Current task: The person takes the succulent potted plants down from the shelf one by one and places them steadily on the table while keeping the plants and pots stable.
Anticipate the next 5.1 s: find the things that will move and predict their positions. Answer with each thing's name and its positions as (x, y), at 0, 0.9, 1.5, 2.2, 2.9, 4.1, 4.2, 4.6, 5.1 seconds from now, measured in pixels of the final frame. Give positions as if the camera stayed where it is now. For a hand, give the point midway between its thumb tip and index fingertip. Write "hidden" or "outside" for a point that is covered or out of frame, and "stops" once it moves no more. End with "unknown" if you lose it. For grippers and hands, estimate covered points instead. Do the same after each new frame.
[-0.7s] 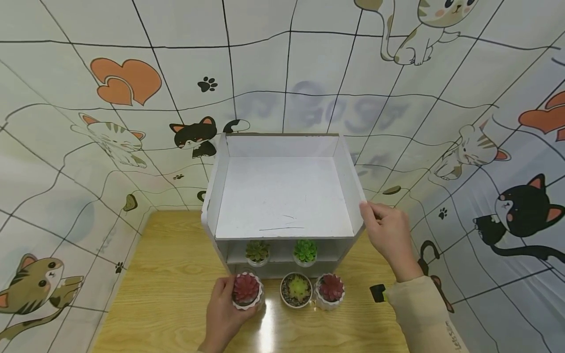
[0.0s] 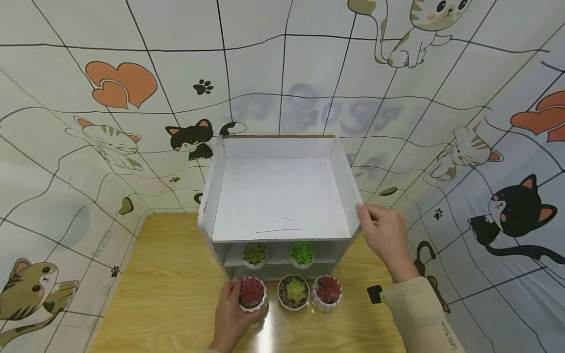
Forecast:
left hand: (256, 294) (258, 295) (258, 294) (259, 292) (258, 292) (249, 272) (249, 270) (249, 264) (252, 259)

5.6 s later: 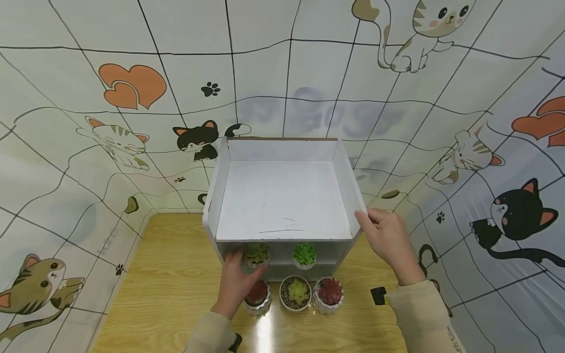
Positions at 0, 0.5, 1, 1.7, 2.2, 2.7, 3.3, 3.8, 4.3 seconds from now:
olive-green succulent in small white pot: (257, 255) (256, 255) (255, 254) (252, 254) (251, 258) (249, 262) (245, 270) (240, 276) (236, 285)
left hand: (258, 256) (260, 255) (259, 256) (259, 258) (257, 261) (256, 264) (252, 271) (247, 278) (245, 286)

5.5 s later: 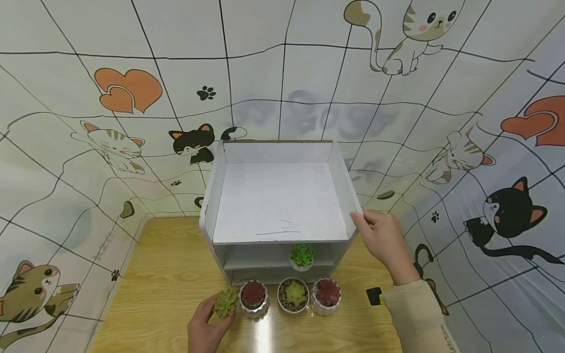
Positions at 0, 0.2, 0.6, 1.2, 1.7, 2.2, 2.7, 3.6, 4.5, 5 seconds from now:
left hand: (231, 306) (230, 308) (229, 311) (226, 311) (227, 306) (229, 303) (228, 302) (226, 301) (225, 281) (225, 265)

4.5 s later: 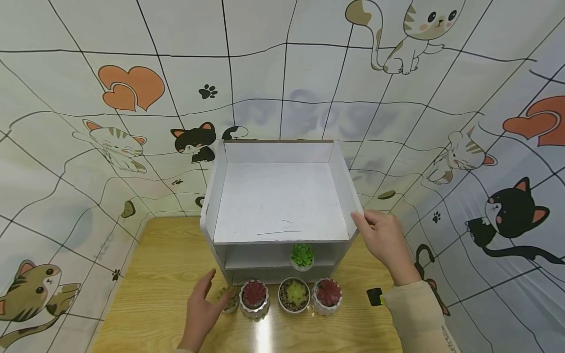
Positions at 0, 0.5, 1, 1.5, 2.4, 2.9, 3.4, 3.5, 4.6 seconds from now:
left hand: (225, 281) (225, 264) (222, 248) (217, 236) (212, 210) stops
right hand: (358, 212) (357, 212) (357, 213) (357, 212) (357, 212) (357, 213) (357, 213) (358, 214) (358, 234)

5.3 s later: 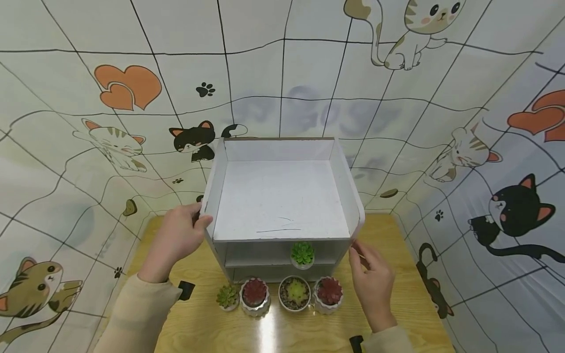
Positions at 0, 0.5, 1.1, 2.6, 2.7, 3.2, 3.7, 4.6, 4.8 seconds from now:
bright green succulent in small white pot: (302, 255) (302, 255) (302, 255) (300, 254) (301, 254) (301, 254) (304, 257) (309, 268) (309, 271)
right hand: (356, 245) (335, 252) (316, 257) (306, 256) (306, 256) (306, 256) (307, 258) (313, 269) (313, 272)

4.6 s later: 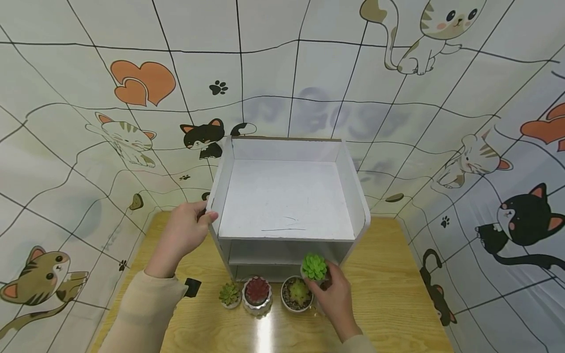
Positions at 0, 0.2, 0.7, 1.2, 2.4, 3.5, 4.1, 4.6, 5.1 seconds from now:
bright green succulent in small white pot: (314, 269) (315, 272) (317, 282) (318, 294) (318, 309) (315, 317) (314, 320) stops
right hand: (318, 270) (317, 273) (319, 282) (321, 294) (320, 311) (318, 319) (316, 321) stops

